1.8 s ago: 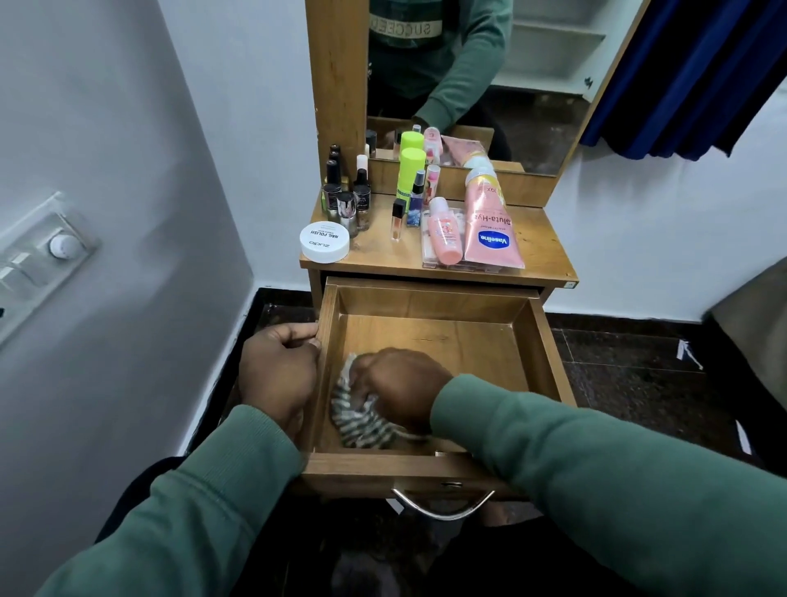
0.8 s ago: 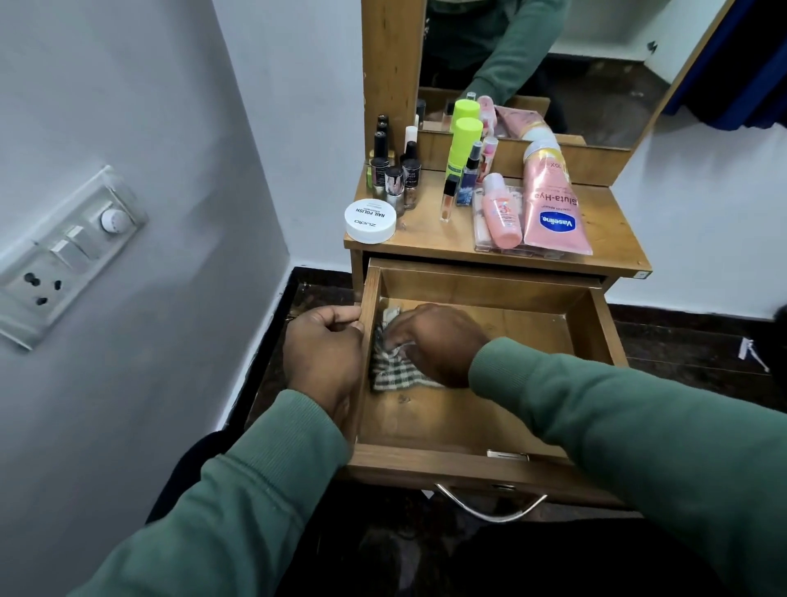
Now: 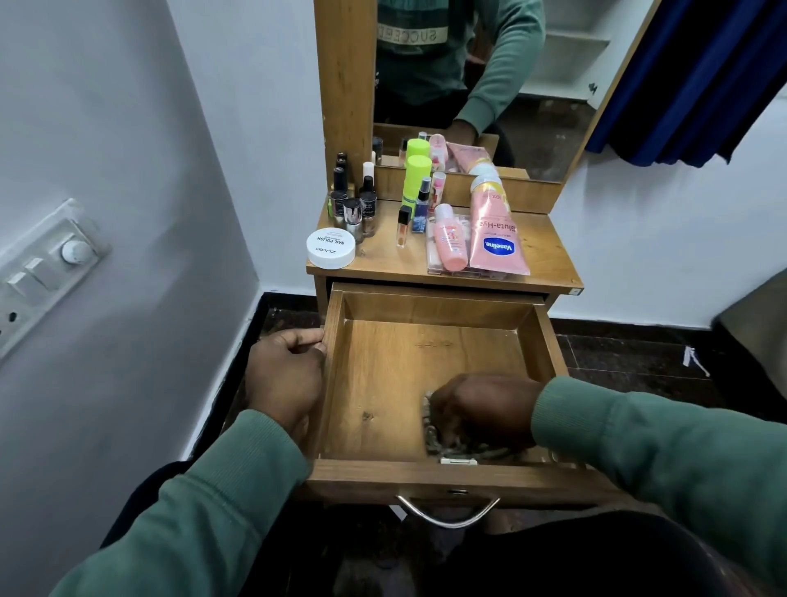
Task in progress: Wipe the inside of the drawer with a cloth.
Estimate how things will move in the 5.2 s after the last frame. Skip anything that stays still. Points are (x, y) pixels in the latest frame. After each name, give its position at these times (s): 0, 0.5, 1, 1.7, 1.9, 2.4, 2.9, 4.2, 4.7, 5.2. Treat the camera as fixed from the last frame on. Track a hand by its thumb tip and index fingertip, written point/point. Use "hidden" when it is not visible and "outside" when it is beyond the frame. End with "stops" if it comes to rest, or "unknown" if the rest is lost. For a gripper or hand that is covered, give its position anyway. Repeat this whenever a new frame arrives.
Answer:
green and white checked cloth: (443, 438) (478, 373) (482, 379) (478, 438) (429, 435) (346, 425) (350, 358) (493, 433) (557, 395) (726, 435)
left hand: (319, 345)/(328, 332) (319, 344)/(328, 330) (317, 343)/(329, 329) (318, 346)/(327, 333) (317, 344)/(326, 331) (316, 346)/(324, 333) (318, 344)/(327, 332) (316, 346)/(328, 333) (544, 358)/(511, 371) (771, 401)/(751, 384)
right hand: (447, 430)/(436, 429) (476, 358)/(462, 348) (486, 365)/(479, 347) (507, 425)/(483, 427) (450, 423)/(429, 422) (341, 448)/(340, 425) (360, 351)/(352, 349) (508, 429)/(499, 404) (561, 379)/(558, 367) (722, 419)/(777, 385)

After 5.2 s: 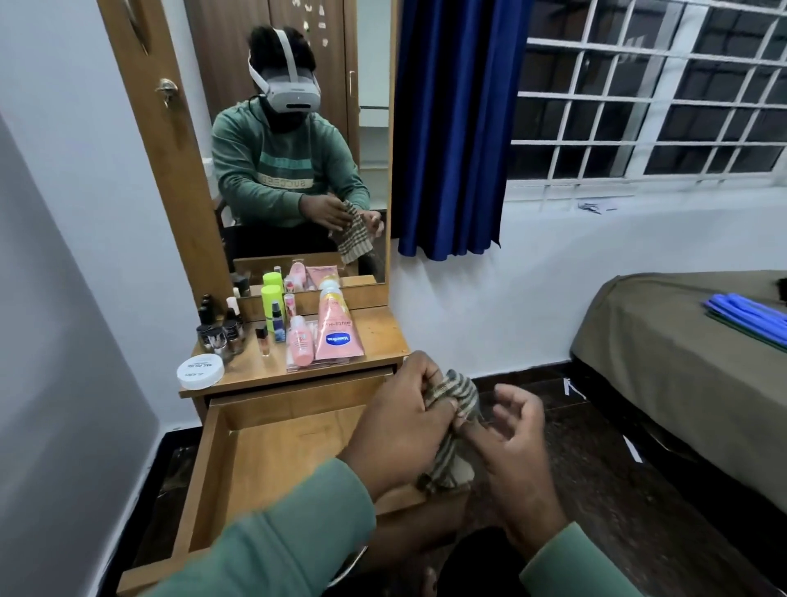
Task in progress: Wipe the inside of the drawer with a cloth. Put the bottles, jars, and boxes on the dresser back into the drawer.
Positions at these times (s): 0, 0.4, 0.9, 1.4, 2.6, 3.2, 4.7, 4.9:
green and white checked cloth: (451, 428) (451, 435) (464, 447) (446, 377) (412, 301) (369, 317) hidden hidden
left hand: (451, 398)/(441, 391) (474, 354)/(478, 352) (466, 396)/(459, 403) (398, 330)/(402, 323) (432, 347)/(427, 335) (359, 412)/(356, 399) (195, 307)/(195, 306) (192, 294)/(191, 292)
right hand: (452, 419)/(487, 388) (463, 434)/(441, 428) (464, 406)/(439, 414) (450, 361)/(431, 351) (419, 269)/(396, 291) (369, 330)/(368, 318) (211, 296)/(206, 290) (203, 283)/(197, 283)

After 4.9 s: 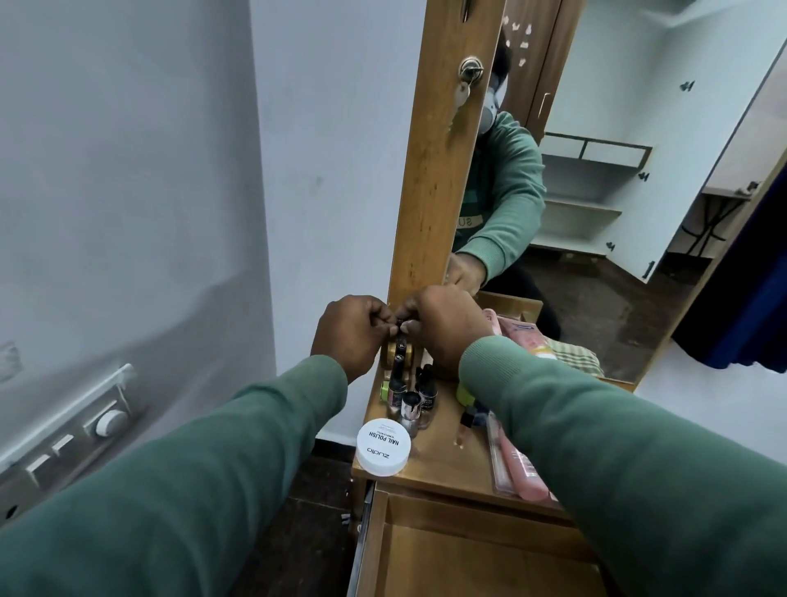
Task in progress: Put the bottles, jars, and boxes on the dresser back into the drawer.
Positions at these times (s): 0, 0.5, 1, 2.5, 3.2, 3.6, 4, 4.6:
yellow nail polish bottle: (400, 350) (431, 363) (410, 547) (402, 520) stops
pale beige nail polish bottle: hidden hidden hidden hidden (400, 363) (405, 320) (429, 508) (404, 564)
left hand: (389, 332)/(390, 332) (425, 329)/(430, 326) (392, 547)/(417, 547) (387, 477)/(410, 467) (389, 350)/(388, 350) (399, 290)/(404, 287) (420, 464)/(428, 466) (392, 540)/(399, 540)
right hand: (405, 324)/(397, 321) (448, 328)/(439, 327) (421, 542)/(414, 535) (436, 461)/(427, 452) (407, 352)/(402, 348) (422, 294)/(415, 294) (449, 465)/(434, 470) (422, 546)/(414, 558)

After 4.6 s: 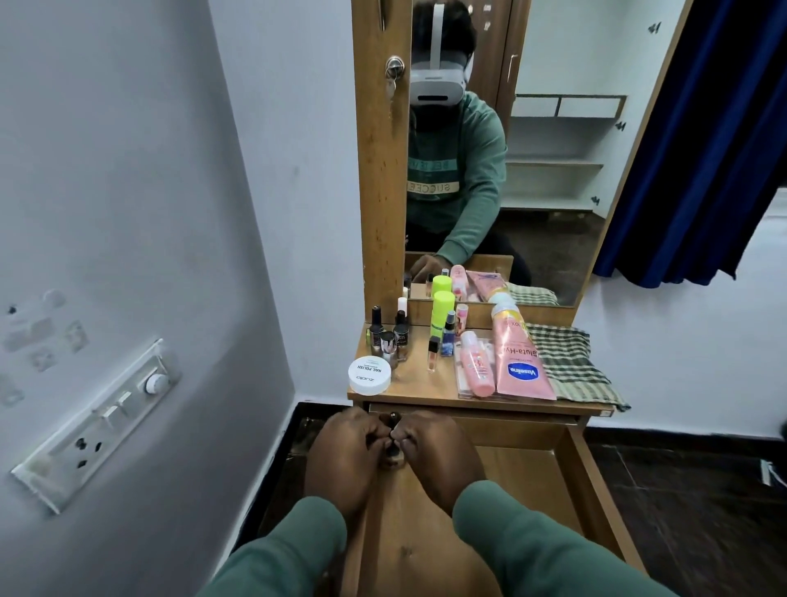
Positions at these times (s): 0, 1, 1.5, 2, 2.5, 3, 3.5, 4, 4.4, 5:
lime green nail polish bottle: (375, 332) (375, 332) (376, 323) (376, 322) (376, 300) (391, 441) (391, 458) stops
left hand: (384, 440)/(389, 439) (380, 391)/(386, 389) (371, 310)/(371, 308) (361, 304)/(365, 309) (368, 279)/(366, 281) (379, 419)/(379, 421) (388, 450)/(381, 439) (381, 456)/(380, 439) (386, 445)/(380, 439) (389, 294)/(393, 290)
right hand: (405, 439)/(400, 448) (405, 384)/(395, 388) (388, 302)/(381, 297) (389, 286)/(379, 289) (386, 280)/(381, 272) (402, 415)/(398, 404) (405, 452)/(402, 431) (406, 462)/(404, 440) (413, 447)/(404, 435) (429, 277)/(419, 281)

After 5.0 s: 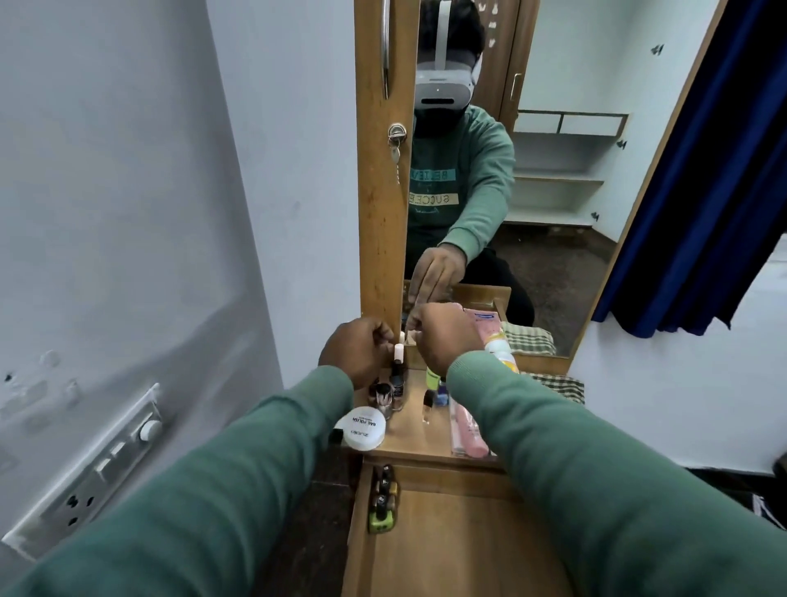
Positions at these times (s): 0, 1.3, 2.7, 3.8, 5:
dark nail polish bottle with white cap: (398, 363) (413, 438) (407, 489) stops
white nail polish bottle with black cap: (397, 380) (397, 380) (397, 380) (398, 353) (403, 508)
left hand: (385, 348)/(390, 344) (402, 427)/(402, 432) (377, 482)/(401, 473) (391, 338)/(374, 347) (391, 491)/(390, 482)
right hand: (425, 333)/(415, 336) (419, 426)/(415, 435) (418, 472)/(409, 464) (406, 337)/(398, 336) (410, 487)/(409, 500)

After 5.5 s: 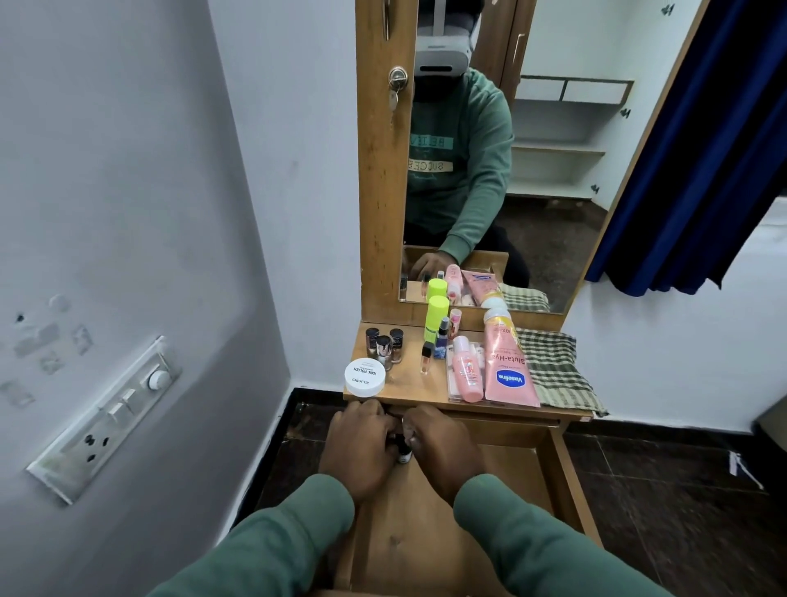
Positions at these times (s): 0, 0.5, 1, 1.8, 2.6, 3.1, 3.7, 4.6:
small glass bottle with black cap: (373, 341) (370, 341) (367, 341) (390, 466) (371, 472) (379, 471) (379, 471) hidden
pair of small dark-capped glass bottles: (390, 348) (390, 348) (390, 348) (390, 348) (390, 348) (390, 348) (390, 344) (412, 450)
left hand: (396, 435)/(398, 428) (367, 342)/(376, 336) (363, 343)/(365, 333) (383, 468)/(383, 456) (372, 467)/(375, 453) (389, 363)/(380, 342) (397, 347)/(392, 327) (420, 464)/(421, 427)
right hand: (413, 431)/(408, 437) (391, 342)/(390, 335) (372, 330)/(372, 322) (392, 459)/(392, 448) (392, 483)/(396, 460) (418, 344)/(408, 335) (399, 339)/(394, 330) (423, 445)/(415, 433)

